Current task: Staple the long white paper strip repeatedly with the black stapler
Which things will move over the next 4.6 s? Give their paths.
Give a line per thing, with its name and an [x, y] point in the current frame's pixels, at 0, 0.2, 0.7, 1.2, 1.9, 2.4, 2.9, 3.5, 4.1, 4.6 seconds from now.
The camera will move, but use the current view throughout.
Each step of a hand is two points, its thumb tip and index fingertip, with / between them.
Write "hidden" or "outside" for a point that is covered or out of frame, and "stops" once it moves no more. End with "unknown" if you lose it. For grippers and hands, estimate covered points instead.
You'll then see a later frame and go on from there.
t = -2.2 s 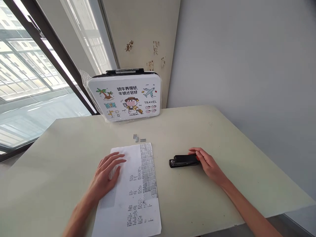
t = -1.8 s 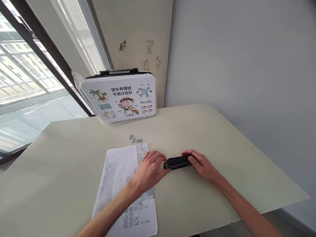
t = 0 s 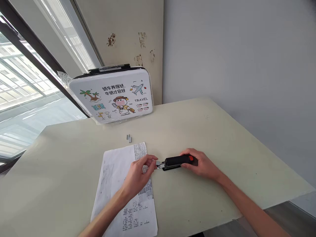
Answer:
black stapler: [180, 161] [180, 162] [180, 162] [180, 162] [180, 162] [179, 166] [180, 181] [178, 183] [170, 187] [169, 187]
white printed paper: [123, 190] [123, 190] [123, 190] [123, 190] [123, 190] [123, 190] [130, 204] [141, 190] [142, 188] [143, 187]
left hand: [156, 161]/[158, 162] [156, 164]/[158, 161] [157, 167]/[159, 165] [157, 169]/[158, 165] [169, 164]/[163, 162] [141, 217]/[144, 191] outside/[151, 230] outside/[166, 207] unknown
right hand: [181, 164]/[181, 159] [181, 164]/[180, 159] [181, 164]/[180, 159] [181, 164]/[181, 159] [181, 164]/[179, 159] [182, 168]/[179, 162] [184, 184]/[180, 177] [175, 167]/[170, 165] [157, 171]/[156, 162] [157, 172]/[156, 162]

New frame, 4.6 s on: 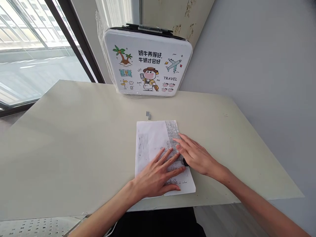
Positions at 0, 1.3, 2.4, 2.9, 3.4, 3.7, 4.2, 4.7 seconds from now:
black stapler: [186, 162] [185, 162] [191, 160] [212, 153] [241, 151] [230, 141] [172, 130] [169, 129]
white printed paper: [161, 156] [161, 156] [162, 156] [162, 163] [210, 144] [218, 131] [218, 135] [218, 135]
left hand: [181, 191]/[189, 169] [181, 191]/[188, 169] [165, 186]/[173, 165] [147, 188]/[156, 168] [200, 161]/[202, 149] [208, 146]/[210, 139] [151, 123]/[152, 126] [140, 118]/[142, 120]
right hand: [178, 146]/[172, 140] [178, 146]/[173, 141] [190, 147]/[182, 139] [217, 159]/[216, 153] [247, 155]/[247, 151] [235, 145]/[234, 142] [173, 131]/[171, 127] [181, 124]/[172, 125]

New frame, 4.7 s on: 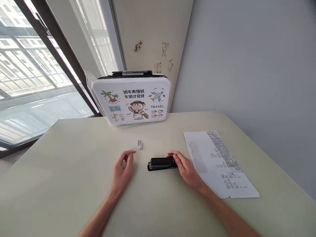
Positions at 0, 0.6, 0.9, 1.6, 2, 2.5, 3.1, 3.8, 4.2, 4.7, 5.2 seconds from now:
black stapler: [162, 163] [163, 166] [158, 176] [166, 161] [165, 161] [155, 137] [151, 134] stops
silver staple strip: hidden hidden hidden hidden [141, 168] [144, 169] [147, 170] [236, 152] stops
left hand: [132, 154]/[135, 155] [130, 151]/[138, 151] [136, 155]/[145, 155] [141, 159]/[144, 150] [148, 165]/[151, 156] [132, 155]/[134, 150] [149, 168]/[151, 182] [156, 177]/[160, 181] [141, 167]/[133, 177] [128, 163]/[115, 167] [125, 166]/[116, 168]
right hand: [175, 155]/[167, 155] [171, 169]/[165, 165] [168, 179]/[160, 182] [175, 167]/[171, 163] [170, 167]/[169, 161] [156, 139]/[159, 136] [151, 173]/[145, 169] [239, 152]/[236, 152] [203, 180]/[199, 179] [179, 202]/[175, 206] [180, 204]/[175, 206]

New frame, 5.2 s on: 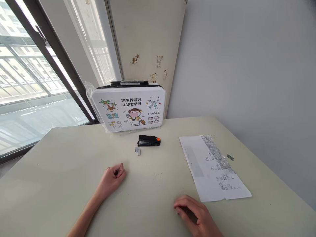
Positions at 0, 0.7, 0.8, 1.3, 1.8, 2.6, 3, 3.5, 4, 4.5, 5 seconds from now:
black stapler: [149, 141] [149, 141] [149, 141] [149, 141] [149, 141] [165, 145] [185, 178] [184, 180] stops
white printed paper: [211, 167] [208, 168] [208, 168] [194, 185] [139, 202] stops
silver staple strip: [139, 152] [139, 152] [139, 152] [139, 152] [139, 152] [139, 152] [139, 152] [139, 152] [139, 152] [139, 152] [151, 159]
left hand: [124, 174]/[115, 176] [124, 174]/[116, 177] [124, 174]/[116, 177] [125, 173]/[116, 177] [135, 176]/[132, 170] [135, 180]/[140, 175] [158, 196]/[160, 172] [155, 193]/[160, 173] [174, 186]/[173, 183] [145, 162]/[145, 156] [152, 162]/[153, 156]
right hand: [179, 209]/[175, 212] [214, 174]/[209, 159] [214, 172]/[210, 157] [198, 190]/[195, 171] [143, 227]/[145, 196] [167, 146]/[168, 143] [188, 178]/[185, 173] [196, 171]/[187, 170] [191, 181]/[186, 175] [188, 184]/[187, 178] [188, 183]/[187, 178]

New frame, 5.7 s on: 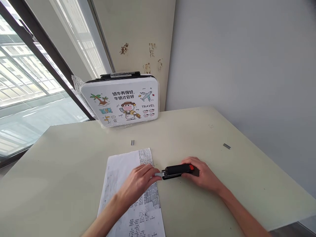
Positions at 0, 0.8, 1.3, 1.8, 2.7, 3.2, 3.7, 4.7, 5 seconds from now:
black stapler: [180, 171] [180, 172] [180, 171] [181, 172] [183, 186] [179, 191] [175, 193] [173, 193] [172, 194]
white printed paper: [131, 194] [131, 194] [131, 194] [131, 194] [135, 197] [138, 199] [142, 194] [145, 192] [145, 194]
left hand: [161, 178]/[159, 174] [163, 178]/[159, 176] [160, 178]/[159, 178] [169, 178]/[163, 166] unknown
right hand: [182, 174]/[181, 168] [182, 174]/[181, 168] [182, 173]/[181, 169] [181, 173]/[181, 169] [186, 190]/[183, 182] [186, 186]/[180, 176] [168, 176]/[164, 168] [166, 178]/[163, 168] [168, 178]/[161, 168]

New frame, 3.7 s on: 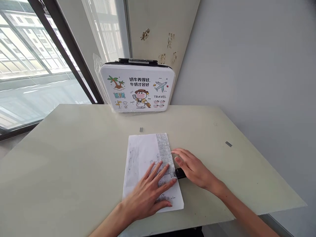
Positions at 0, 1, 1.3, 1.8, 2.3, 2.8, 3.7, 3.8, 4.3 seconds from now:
black stapler: [181, 173] [178, 174] [176, 175] [182, 173] [210, 167] [221, 165] [157, 144] stops
white printed paper: [151, 171] [154, 170] [154, 170] [155, 171] [158, 174] [204, 152] [209, 148] stops
right hand: [176, 158]/[170, 153] [172, 161]/[169, 153] [173, 162]/[167, 153] [181, 167]/[173, 157] [213, 172]/[213, 166] [226, 171]/[226, 166] [158, 145]/[157, 141] [161, 143]/[158, 139] [170, 136]/[163, 138]

